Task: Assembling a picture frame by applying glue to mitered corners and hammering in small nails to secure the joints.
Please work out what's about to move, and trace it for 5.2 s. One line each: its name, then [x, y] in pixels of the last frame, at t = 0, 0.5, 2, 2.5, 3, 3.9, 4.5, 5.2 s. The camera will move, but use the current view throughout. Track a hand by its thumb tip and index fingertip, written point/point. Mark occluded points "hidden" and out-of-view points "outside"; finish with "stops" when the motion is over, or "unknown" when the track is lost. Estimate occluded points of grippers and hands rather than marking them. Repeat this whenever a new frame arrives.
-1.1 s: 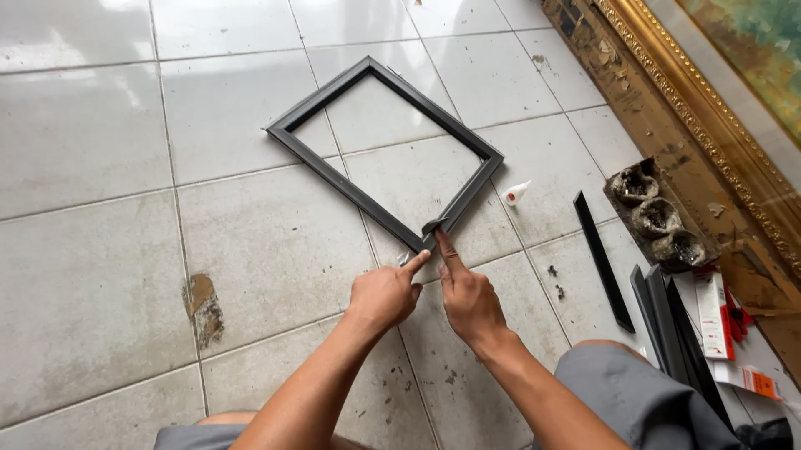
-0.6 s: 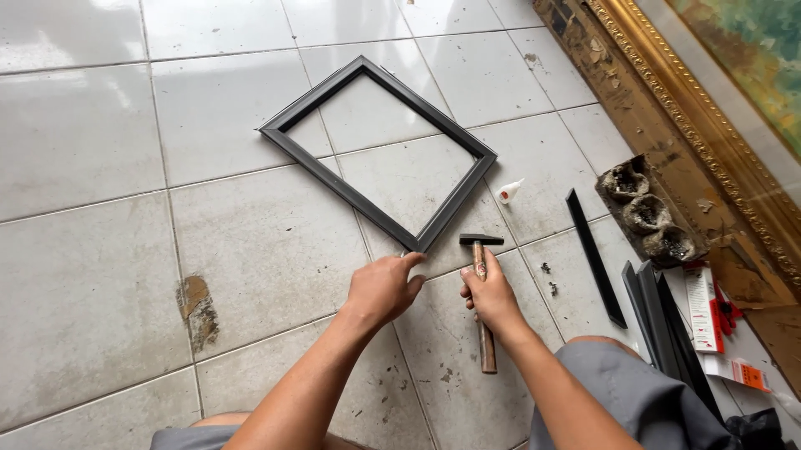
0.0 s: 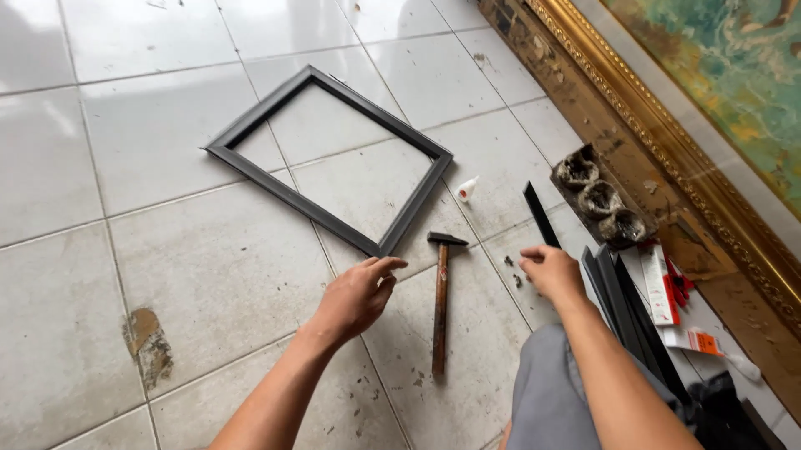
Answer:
wooden-handled hammer: [442, 294] [442, 294] [442, 294] [442, 294] [442, 294] [406, 277] [410, 251] [403, 258]
small metal nail: hidden [506, 258] [384, 252] [384, 253] [384, 253] hidden hidden hidden
left hand: [391, 281]/[403, 266] [396, 288]/[406, 274] [385, 291]/[384, 264] [371, 286]/[382, 267] [378, 287]/[384, 264] [378, 294]/[383, 262] stops
right hand: [523, 265]/[523, 255] [512, 266]/[514, 264] [388, 253]/[385, 241] [387, 254]/[385, 245] [387, 256]/[384, 246] [413, 287]/[413, 250] [420, 265]/[416, 223] [416, 276]/[413, 236]

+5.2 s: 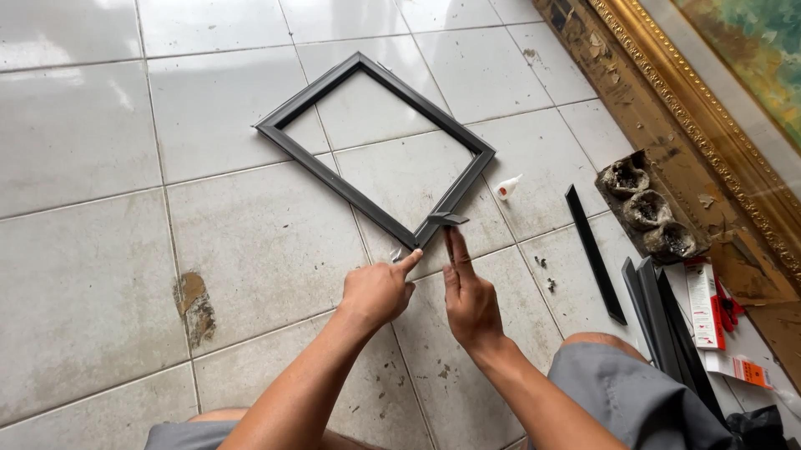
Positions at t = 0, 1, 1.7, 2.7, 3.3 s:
dark gray picture frame: [376, 149] [376, 149] [376, 149] [408, 148] [351, 144]
wooden-handled hammer: [452, 250] [436, 254] [467, 313] stops
left hand: [412, 289]/[416, 255] [411, 287]/[416, 256] [372, 210]/[389, 246] [319, 182]/[341, 203] [323, 193]/[347, 203]
right hand: [453, 272]/[454, 230] [441, 279]/[432, 238] [423, 253]/[426, 224] [491, 170]/[478, 169] [363, 274]/[389, 222]

